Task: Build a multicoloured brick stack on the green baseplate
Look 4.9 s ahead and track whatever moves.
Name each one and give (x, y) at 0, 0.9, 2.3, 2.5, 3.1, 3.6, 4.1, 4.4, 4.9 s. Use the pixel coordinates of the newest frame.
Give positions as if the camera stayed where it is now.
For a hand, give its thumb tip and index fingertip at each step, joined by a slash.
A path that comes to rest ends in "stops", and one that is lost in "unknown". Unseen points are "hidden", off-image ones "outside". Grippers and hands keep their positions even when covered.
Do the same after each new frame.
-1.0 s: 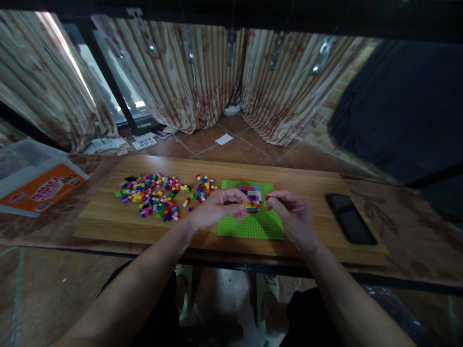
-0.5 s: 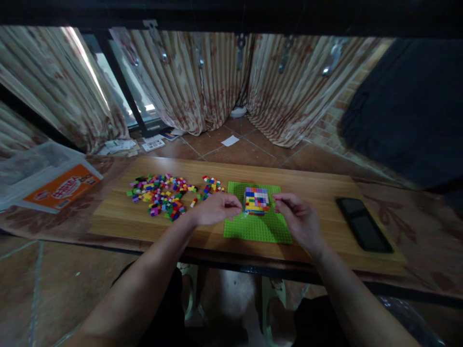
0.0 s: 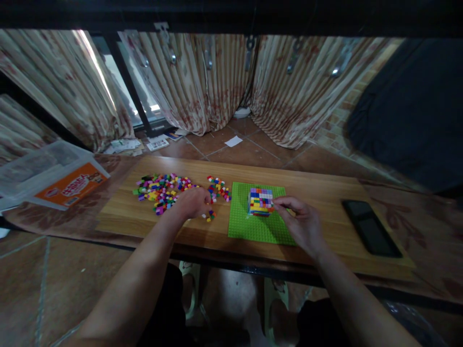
small lime green brick: hidden hidden hidden hidden hidden hidden (218, 188) (253, 197) (255, 196)
left hand: (208, 207)/(208, 207) (257, 203)/(258, 190) (264, 208)/(262, 190) (264, 207)/(262, 190) (218, 189)/(222, 186) (198, 198)/(203, 198) (216, 193)/(217, 192) (250, 201)/(252, 197) (251, 198)/(255, 194)
right hand: (275, 205)/(272, 206) (270, 210)/(263, 207) (269, 206)/(269, 200) (268, 206)/(268, 200) (268, 204)/(271, 201) (277, 199)/(278, 198) (280, 197)/(279, 196) (263, 205)/(262, 198) (276, 200)/(270, 200)

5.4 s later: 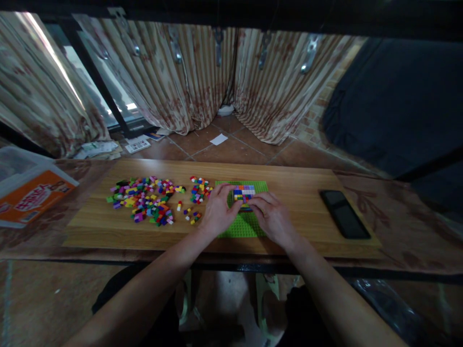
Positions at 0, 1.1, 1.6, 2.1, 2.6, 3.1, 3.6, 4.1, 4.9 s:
small purple brick: hidden hidden hidden hidden (216, 193) (241, 201) (242, 203) (247, 200) (251, 198)
left hand: (239, 201)/(237, 190) (221, 188)/(220, 181) (192, 200)/(199, 199) (199, 201)/(200, 199) (215, 196)/(222, 189) (240, 205)/(246, 192) (247, 209)/(242, 202) (248, 201)/(246, 201) (245, 196)/(243, 200)
right hand: (251, 205)/(244, 208) (267, 192)/(264, 192) (262, 195)/(259, 196) (260, 197)/(257, 198) (253, 200)/(249, 198) (241, 207)/(240, 202) (244, 208)/(244, 206) (246, 205)/(245, 199) (256, 197)/(252, 194)

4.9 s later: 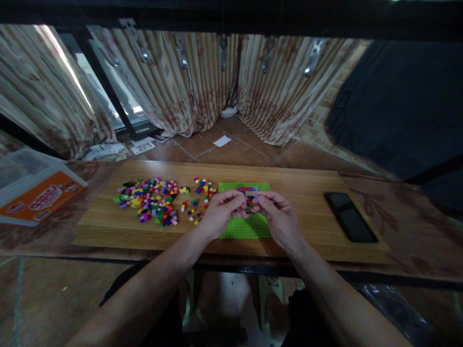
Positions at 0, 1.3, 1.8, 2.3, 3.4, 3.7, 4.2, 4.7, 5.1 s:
small purple brick: (255, 200) (243, 203) (245, 202) (246, 202) hidden hidden hidden hidden hidden
left hand: (248, 197)/(246, 201) (239, 197)/(236, 203) (237, 198)/(236, 204) (239, 200)/(237, 205) (246, 206)/(244, 209) (240, 204)/(239, 207) (238, 205)/(240, 207) (240, 204)/(239, 204) (240, 201)/(237, 201)
right hand: (259, 199)/(256, 195) (246, 205)/(242, 207) (247, 205)/(246, 206) (248, 204)/(245, 204) (245, 207)/(239, 205) (250, 203)/(245, 201) (257, 198)/(253, 197) stops

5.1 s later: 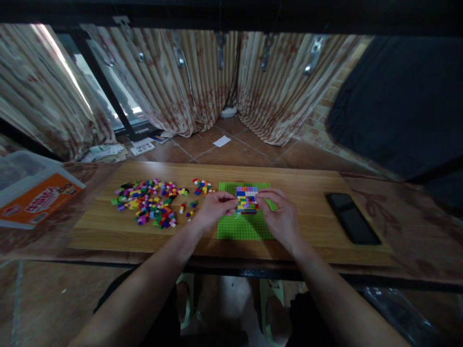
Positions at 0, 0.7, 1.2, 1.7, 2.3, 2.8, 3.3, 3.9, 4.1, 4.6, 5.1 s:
small red brick: hidden hidden hidden hidden hidden hidden hidden hidden hidden (222, 197) (242, 206)
small blue-violet brick: hidden hidden hidden hidden hidden hidden hidden hidden hidden (229, 196) (238, 206)
left hand: (240, 202)/(237, 202) (241, 201)/(238, 202) (211, 201)/(215, 202) (187, 199)/(192, 200) (190, 208)/(196, 208) (191, 205)/(196, 205) (189, 205)/(194, 208) (200, 196)/(196, 194) (197, 193)/(197, 194) (225, 200)/(224, 197) (248, 214)/(243, 210)
right hand: (259, 199)/(254, 199) (259, 200)/(255, 196) (261, 200)/(257, 199) (258, 200)/(257, 199) (259, 199)/(258, 199) (259, 199)/(257, 200) (259, 199)/(257, 200) (259, 201)/(256, 202) (260, 201)/(257, 201) (255, 201)/(252, 197) (246, 209)/(244, 209)

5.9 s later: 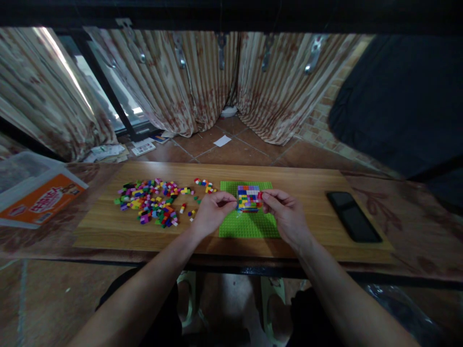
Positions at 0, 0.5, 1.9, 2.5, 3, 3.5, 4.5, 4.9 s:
green baseplate with brick stack: (248, 214) (248, 214) (250, 213) (247, 225) stops
small red brick: (260, 196) (262, 195) (263, 193) (257, 201) (258, 200) (260, 198) (247, 198) (247, 197)
left hand: (238, 205)/(237, 205) (241, 205)/(240, 204) (245, 202)/(241, 188) (250, 211)/(243, 200) (249, 210)/(242, 200) (258, 216)/(243, 197) (250, 201)/(249, 201) (248, 200)/(247, 200)
right hand: (262, 195)/(262, 196) (264, 194)/(263, 195) (263, 193)/(264, 194) (258, 200)/(259, 202) (259, 200)/(260, 201) (262, 197)/(263, 198) (249, 200)/(249, 196) (255, 196)/(254, 195)

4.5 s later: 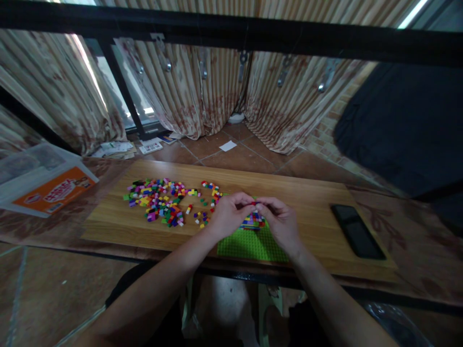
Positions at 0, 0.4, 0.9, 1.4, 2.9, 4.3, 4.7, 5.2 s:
small red brick: (254, 203) (255, 203) (239, 196) (245, 201) (244, 201) hidden hidden (244, 202)
small blue-violet brick: hidden (261, 203) (268, 200) (268, 200) (263, 202) (246, 205) (245, 204) hidden
left hand: (257, 207)/(256, 207) (256, 206)/(254, 205) (240, 197)/(241, 198) (243, 203)/(246, 202) (244, 199)/(247, 201) (241, 201)/(239, 205) stops
right hand: (256, 206)/(256, 203) (262, 202)/(262, 201) (268, 197)/(269, 197) (269, 198)/(269, 198) (263, 203)/(262, 199) (248, 205)/(244, 209) (248, 205)/(242, 206) (253, 199)/(250, 198)

